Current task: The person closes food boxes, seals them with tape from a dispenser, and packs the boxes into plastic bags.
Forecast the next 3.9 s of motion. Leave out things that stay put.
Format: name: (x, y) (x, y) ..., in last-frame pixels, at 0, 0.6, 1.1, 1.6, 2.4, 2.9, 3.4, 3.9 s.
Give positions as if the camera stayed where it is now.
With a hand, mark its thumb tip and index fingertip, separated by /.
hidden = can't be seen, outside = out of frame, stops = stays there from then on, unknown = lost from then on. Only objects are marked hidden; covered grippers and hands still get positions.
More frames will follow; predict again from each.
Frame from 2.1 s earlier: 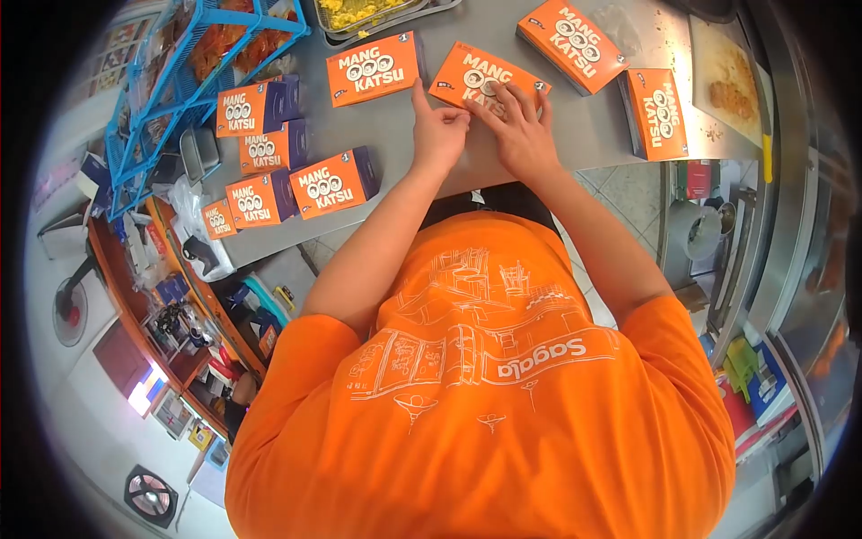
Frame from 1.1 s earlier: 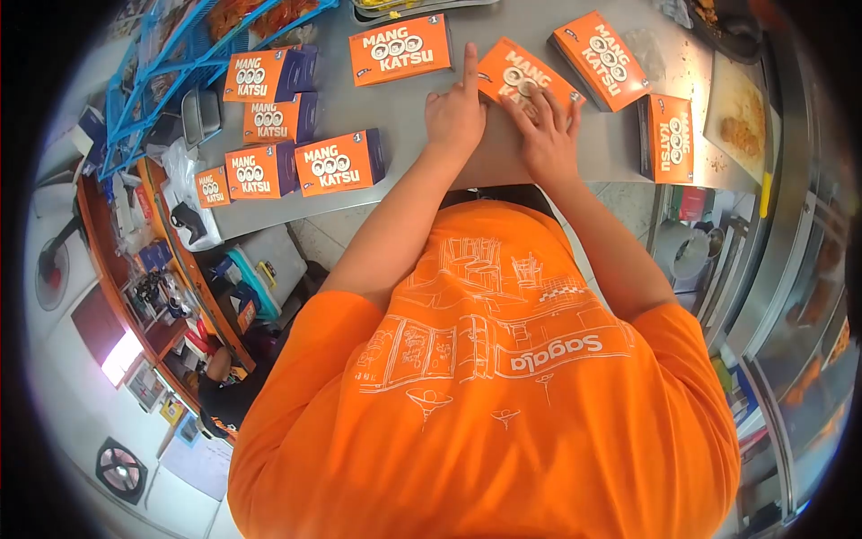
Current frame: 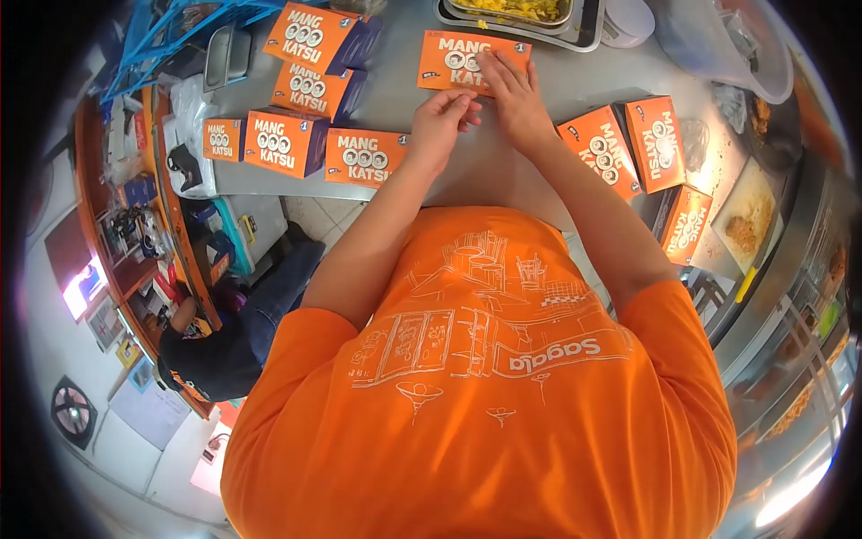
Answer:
orange Mang Katsu box: (474, 63) (472, 64) (478, 63) (441, 64) (414, 63) stops
orange Mang Katsu box: (601, 151) (601, 151) (601, 151) (592, 141) (471, 104) (467, 107) (433, 111) (433, 113)
left hand: (465, 99)/(474, 96) (467, 101)/(473, 104) (460, 107)/(455, 105) (457, 121)/(462, 83) (191, 170)/(196, 171) (188, 188)/(193, 183) (185, 192)/(186, 192) (183, 182)/(177, 177)
right hand: (498, 97)/(477, 60) (496, 99)/(462, 80) (514, 101)/(495, 69) (583, 173)/(618, 158) (453, 138)/(462, 117) (442, 149)/(447, 131) (378, 129)/(384, 111) (373, 132)/(372, 114)

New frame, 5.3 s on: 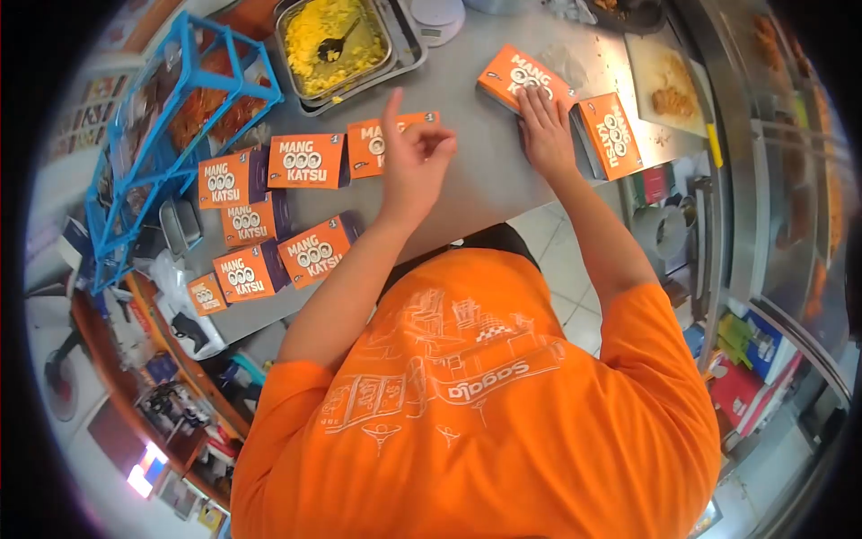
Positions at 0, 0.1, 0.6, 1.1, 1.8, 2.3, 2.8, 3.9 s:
orange Mang Katsu box: (524, 81) (523, 89) (529, 98) (528, 98) stops
piece of clear tape: hidden (438, 68) (465, 65) (467, 64) (469, 77) (535, 113) (595, 156) hidden
left hand: (448, 144)/(398, 97) (487, 133)/(443, 80) (518, 125)/(467, 69) (518, 126)/(468, 66) (498, 130)/(470, 73) (494, 129)/(490, 64) (591, 160)/(589, 165) (582, 156)/(571, 155)
right hand: (526, 124)/(523, 92) (533, 129)/(522, 97) (532, 138)/(528, 106) (532, 138)/(526, 107) (532, 140)/(513, 116) (539, 142)/(531, 112) (595, 181)/(603, 154) (605, 184)/(594, 145)

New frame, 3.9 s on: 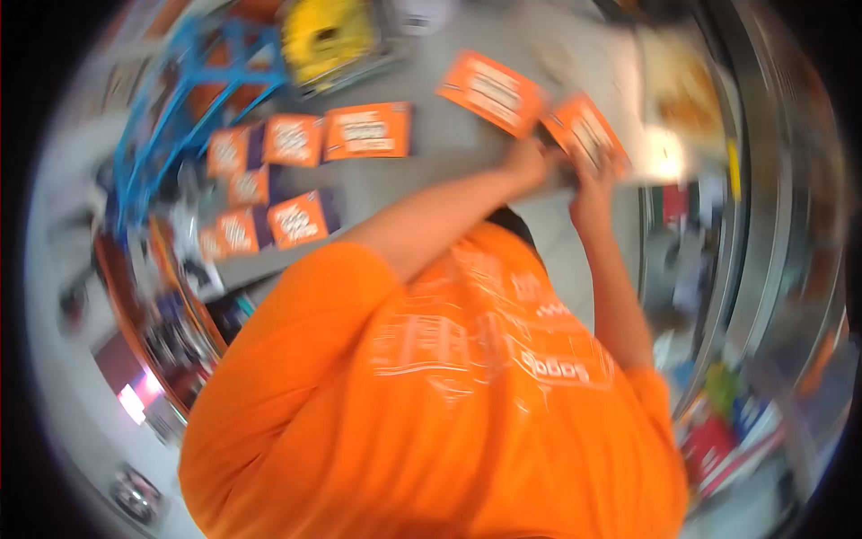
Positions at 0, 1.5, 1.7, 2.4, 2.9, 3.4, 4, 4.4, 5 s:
black tape dispenser: hidden (166, 282) (148, 282) (153, 261) stops
yellow-handled scissors: hidden hidden (189, 270) (189, 270) (196, 260) (210, 255) (226, 172) stops
left hand: (561, 154)/(553, 151) (174, 286)/(177, 287) (157, 286)/(161, 286) (169, 275)/(166, 277) (206, 293)/(206, 285) (208, 287)/(208, 279) (211, 286)/(207, 276) (187, 289)/(186, 288) (172, 277)/(172, 274)
right hand: (586, 187)/(572, 143) (102, 360)/(92, 329) (109, 363)/(97, 345) (199, 289)/(201, 281) (201, 275)/(197, 266) (200, 266)/(201, 259) (208, 284)/(204, 278) (198, 288)/(195, 283) (198, 288)/(195, 281)

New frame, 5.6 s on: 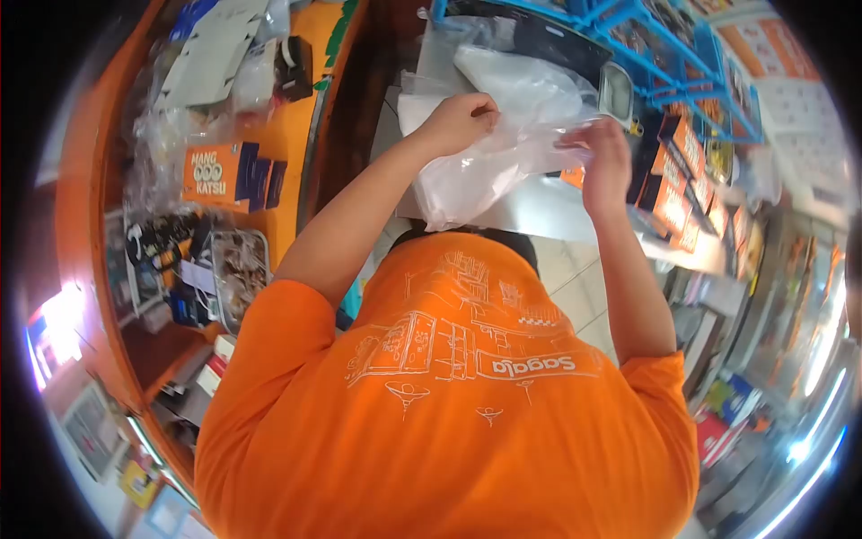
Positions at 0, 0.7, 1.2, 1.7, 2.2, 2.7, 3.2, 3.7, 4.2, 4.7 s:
clear plastic bag: (505, 159) (687, 152) (649, 233) (665, 211) (596, 224) (570, 157) (487, 169) (502, 161) (479, 95) (581, 212)
left hand: (495, 119)/(490, 119) (550, 171)/(571, 166) (631, 193)/(612, 158) (608, 230)/(602, 229) (560, 193)/(558, 187) (530, 191)/(529, 131) (406, 154)/(417, 145) (325, 61)/(338, 57) (369, 119)/(375, 117) (417, 207)/(413, 208)
right hand: (589, 125)/(573, 129) (806, 134)/(785, 108) (647, 236)/(637, 203) (714, 213)/(710, 188) (635, 238)/(627, 232) (612, 147)/(603, 132) (587, 185)/(592, 170) (593, 142)/(594, 134) (707, 204)/(706, 207) (679, 250)/(672, 227)

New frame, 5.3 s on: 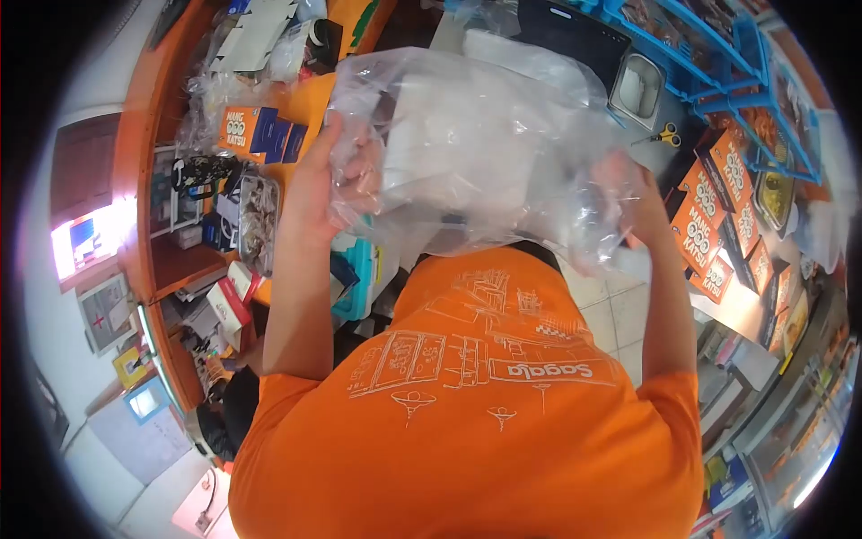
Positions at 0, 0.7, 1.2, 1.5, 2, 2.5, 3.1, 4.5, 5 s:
orange Mang Katsu box: (541, 165) (430, 161) (479, 134) (584, 185) (464, 162) (457, 151) (435, 155) (413, 154) (437, 155)
orange Mang Katsu box: (695, 236) (695, 236) (695, 236) (695, 236) (695, 236) (695, 236) (695, 236) (520, 161) (495, 180)
orange Mang Katsu box: hidden hidden hidden hidden hidden hidden hidden (627, 210) (642, 229)
clear plastic bag: (478, 155) (381, 143) (382, 133) (410, 144) (416, 142) (430, 152) (479, 168) (440, 157) (467, 171)
left hand: (331, 117)/(360, 140) (342, 151)/(364, 157) (401, 153)/(415, 177) (409, 176)/(417, 211) (409, 167)/(421, 171) (394, 159)/(414, 159) (376, 132)/(356, 140) (366, 123)/(387, 134) (322, 78)/(335, 107)
right hand: (610, 201)/(620, 156) (422, 182)/(441, 115) (477, 159)/(497, 141) (572, 167)/(592, 134) (451, 149)/(478, 137) (465, 165)/(491, 162) (684, 260)/(709, 213) (538, 163)/(578, 154) (623, 221)/(631, 190)

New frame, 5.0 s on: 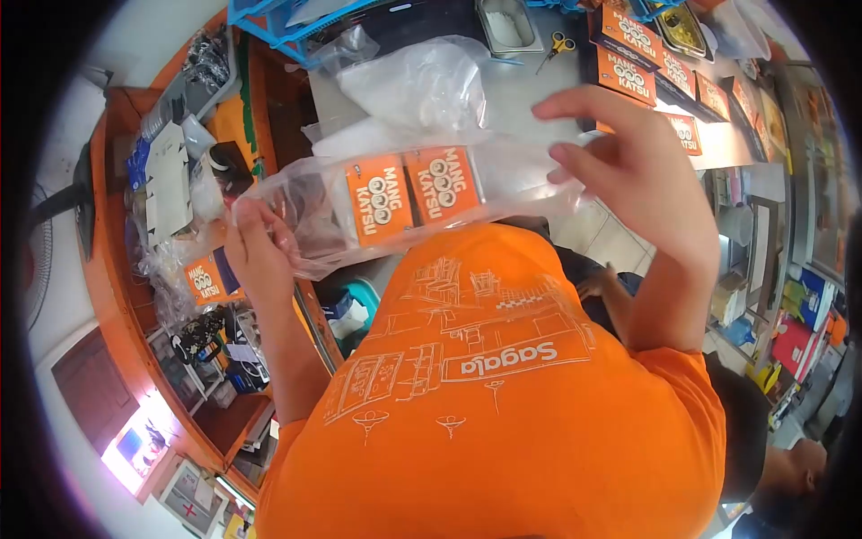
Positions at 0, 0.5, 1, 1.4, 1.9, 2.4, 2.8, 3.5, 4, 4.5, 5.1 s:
orange Mang Katsu box: (377, 199) (392, 186) (388, 180) (306, 203) hidden hidden hidden hidden hidden hidden hidden
orange Mang Katsu box: (443, 185) (527, 124) (443, 176) (446, 144) (455, 179) (431, 174) (450, 183) (488, 168) hidden hidden hidden
orange Mang Katsu box: (593, 138) (604, 141) (620, 109) (402, 234) (374, 193) (382, 197) (367, 205) (407, 195) (339, 229) (341, 219) (343, 232)
orange Mang Katsu box: (681, 133) (681, 133) (681, 133) (681, 133) (681, 133) (681, 133) (678, 134) (593, 123) (383, 230) (450, 153) (337, 235)
clear plastic bag: (411, 195) (392, 201) (409, 193) (285, 233) (395, 218) (419, 187) (396, 194) (403, 189) (293, 223) (326, 230) (343, 240)
left hand: (239, 202)/(266, 217) (213, 208)/(236, 226) (234, 208)/(270, 203) (258, 233)/(281, 196) (311, 232)/(314, 191) (387, 224)/(372, 172) (381, 204)/(352, 183) (240, 192)/(265, 202) (231, 202)/(270, 198) (352, 290)/(378, 285) (281, 229)/(303, 226)
right hand: (567, 146)/(555, 114) (574, 160)/(596, 125) (609, 122)/(608, 72) (382, 275)/(353, 193) (386, 216)/(391, 206) (606, 228)/(563, 178) (625, 134)/(656, 131) (588, 143)/(599, 106) (421, 271)/(411, 152) (436, 179)/(486, 139) (523, 247)/(520, 227)

